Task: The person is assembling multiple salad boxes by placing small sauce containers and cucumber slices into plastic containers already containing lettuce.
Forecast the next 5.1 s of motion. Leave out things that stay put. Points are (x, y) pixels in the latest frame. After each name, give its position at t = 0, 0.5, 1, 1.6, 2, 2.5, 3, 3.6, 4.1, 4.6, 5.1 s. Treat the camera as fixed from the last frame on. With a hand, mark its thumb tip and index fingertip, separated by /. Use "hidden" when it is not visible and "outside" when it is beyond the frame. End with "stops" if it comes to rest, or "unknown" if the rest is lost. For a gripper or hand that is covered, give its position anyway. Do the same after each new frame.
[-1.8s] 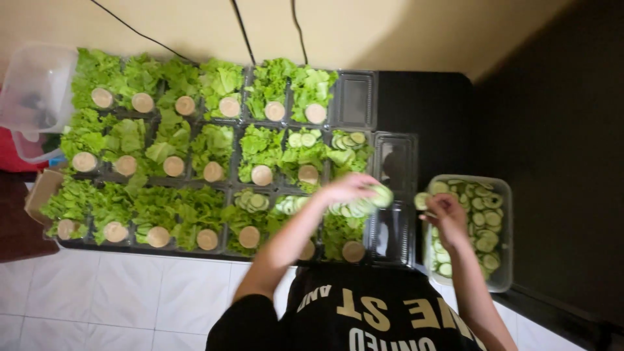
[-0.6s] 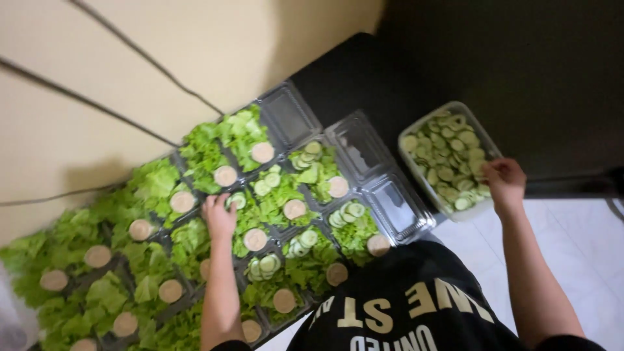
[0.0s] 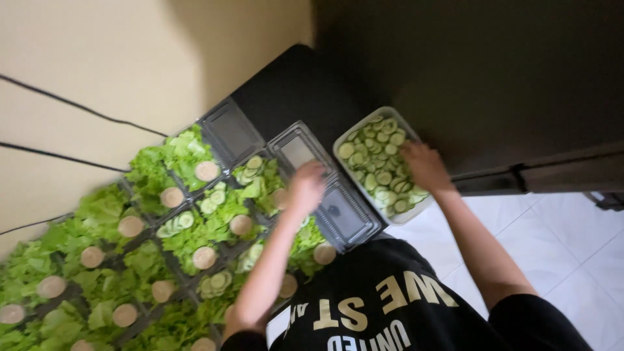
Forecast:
bunch of cucumber slices: hidden hidden hidden (398, 172) (205, 280) (171, 310) (171, 321) (179, 316) stops
small handful of cucumber slices: hidden hidden hidden (427, 139) (297, 232) hidden hidden hidden hidden hidden hidden
left hand: (326, 182)/(328, 171) (407, 188)/(398, 176) (407, 178)/(393, 169) (388, 174)/(390, 165) (192, 296)/(187, 279) (166, 328)/(162, 320) (150, 341)/(144, 333) (159, 339)/(146, 330) (167, 331)/(163, 332) (167, 329)/(165, 327) (254, 274)/(247, 253)
right hand: (411, 169)/(400, 154) (416, 177)/(404, 171) (412, 161)/(410, 149) (424, 143)/(428, 133) (297, 241)/(297, 228) (159, 324)/(157, 312) (175, 317)/(162, 318) (186, 308)/(181, 303) (174, 321)/(166, 318) (336, 194)/(333, 195) (387, 199)/(393, 181)

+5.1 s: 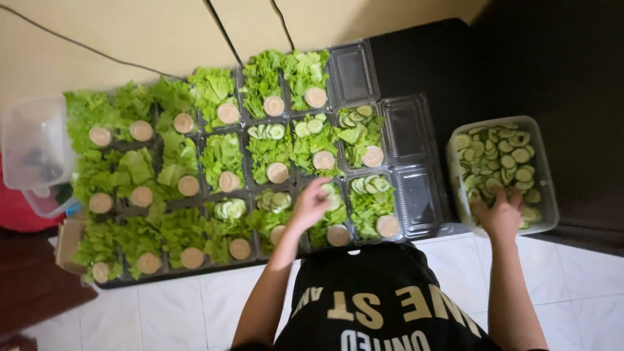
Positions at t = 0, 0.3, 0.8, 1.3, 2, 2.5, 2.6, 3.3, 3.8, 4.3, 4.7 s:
bunch of cucumber slices: hidden hidden hidden hidden hidden hidden hidden hidden (492, 167) (481, 167) (510, 177)
left hand: (331, 202)/(333, 181) (378, 152)/(379, 121) (391, 164)/(377, 123) (335, 173)/(315, 146) (315, 175)/(312, 161) (497, 153)/(498, 150) (510, 150)/(509, 147) (505, 158)/(503, 153) (493, 165)/(488, 158) (481, 164)/(477, 157) (525, 178)/(508, 165)
right hand: (476, 204)/(493, 189) (480, 208)/(498, 190) (475, 214)/(498, 184) (484, 202)/(494, 179) (495, 186)/(502, 179) (505, 188)/(503, 178) (511, 191)/(507, 180) (518, 186)/(514, 177) (497, 189)/(492, 175) (503, 184)/(502, 172) (508, 176)/(505, 162)

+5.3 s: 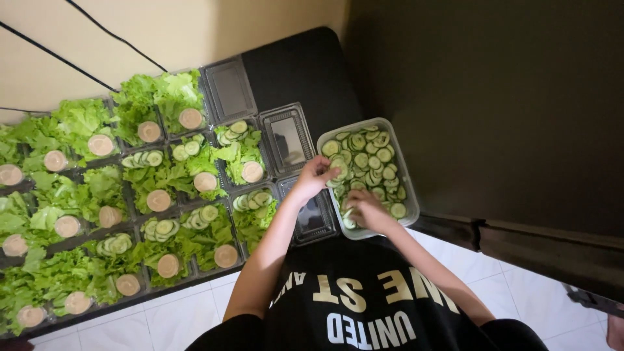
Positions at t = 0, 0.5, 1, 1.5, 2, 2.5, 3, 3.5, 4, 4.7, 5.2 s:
bunch of cucumber slices: (336, 171) (360, 191) (331, 183) (341, 199) (356, 197) (298, 187) (91, 184) (103, 175) (100, 172) stops
left hand: (338, 167)/(332, 167) (364, 193)/(356, 183) (337, 177)/(334, 172) (346, 196)/(347, 186) (359, 196)/(352, 187) (298, 187)/(298, 174) (77, 185)/(79, 176) (85, 176)/(92, 169) (84, 173)/(74, 172) (98, 184)/(72, 178) (154, 190)/(122, 178)
right hand: (349, 221)/(346, 212) (362, 181)/(356, 179) (350, 209)/(348, 197) (366, 192)/(365, 178) (357, 195)/(362, 184) (358, 211)/(356, 193) (359, 204)/(360, 193) (357, 214)/(363, 207) (361, 212)/(365, 205) (359, 212)/(363, 202) (355, 215)/(358, 203)

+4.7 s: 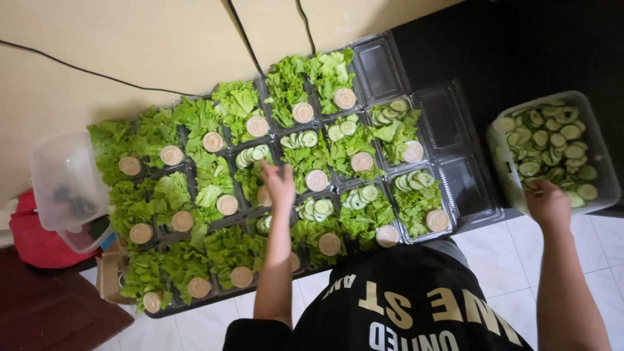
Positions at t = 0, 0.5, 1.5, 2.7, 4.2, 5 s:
bunch of cucumber slices: hidden hidden hidden hidden (569, 171) (336, 214)
few cucumber slices: hidden hidden hidden hidden (591, 174) (572, 174)
left hand: (288, 163)/(259, 159) (350, 169)/(313, 158) (474, 212)/(459, 190) (558, 193)/(558, 196) (570, 171)/(550, 161) (335, 214)/(325, 198)
right hand: (531, 194)/(533, 183) (526, 197)/(533, 184) (536, 198)/(530, 186) (568, 199)/(558, 183) (594, 174)/(596, 163) (572, 174)/(578, 167)

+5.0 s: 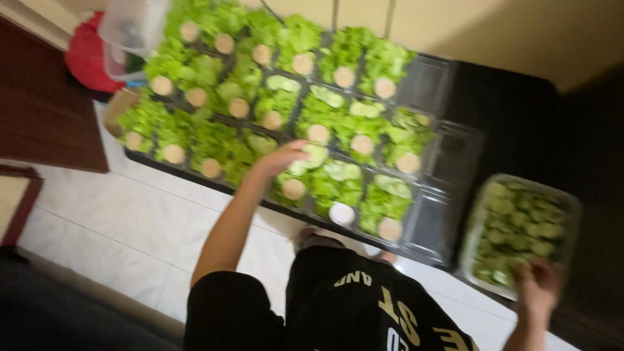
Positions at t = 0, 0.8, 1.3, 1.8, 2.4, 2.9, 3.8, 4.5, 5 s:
bunch of cucumber slices: (310, 157) (214, 130) (219, 132) (212, 131) stops
bunch of cucumber slices: hidden hidden hidden hidden hidden (498, 244) (500, 231) (500, 239) (477, 242)
few cucumber slices: (522, 265) (442, 257) (500, 274) (522, 274) hidden hidden hidden hidden hidden
left hand: (309, 157)/(311, 144) (211, 129)/(215, 120) (208, 122)/(213, 121) (389, 170)/(393, 167) (516, 279)/(523, 266) (522, 244)/(515, 234) (525, 237)/(518, 223) (521, 248)/(528, 234) (499, 247)/(493, 237)
right hand: (522, 265)/(531, 262) (445, 255)/(458, 261) (502, 276)/(516, 281) (524, 273)/(540, 267) (554, 302)/(564, 293) (525, 271)/(538, 265) (486, 278)/(495, 254) (540, 264)/(542, 253) (497, 240)/(501, 233)

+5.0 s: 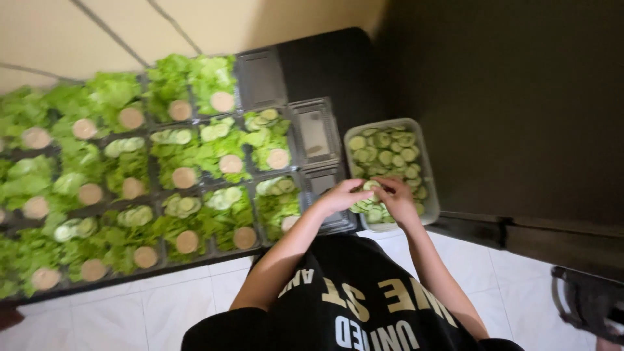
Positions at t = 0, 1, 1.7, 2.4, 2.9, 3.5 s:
bunch of cucumber slices: (368, 193) (68, 170) (70, 153) (85, 157) stops
left hand: (376, 192)/(373, 185) (53, 175)/(51, 165) (52, 152)/(49, 141) (49, 153)/(52, 153) (58, 154)/(50, 149) (333, 171)/(338, 144)
right hand: (372, 188)/(374, 178) (170, 202)/(177, 195) (205, 195)/(212, 187) (241, 200)/(244, 195) (374, 206)/(379, 205) (385, 201)/(390, 186)

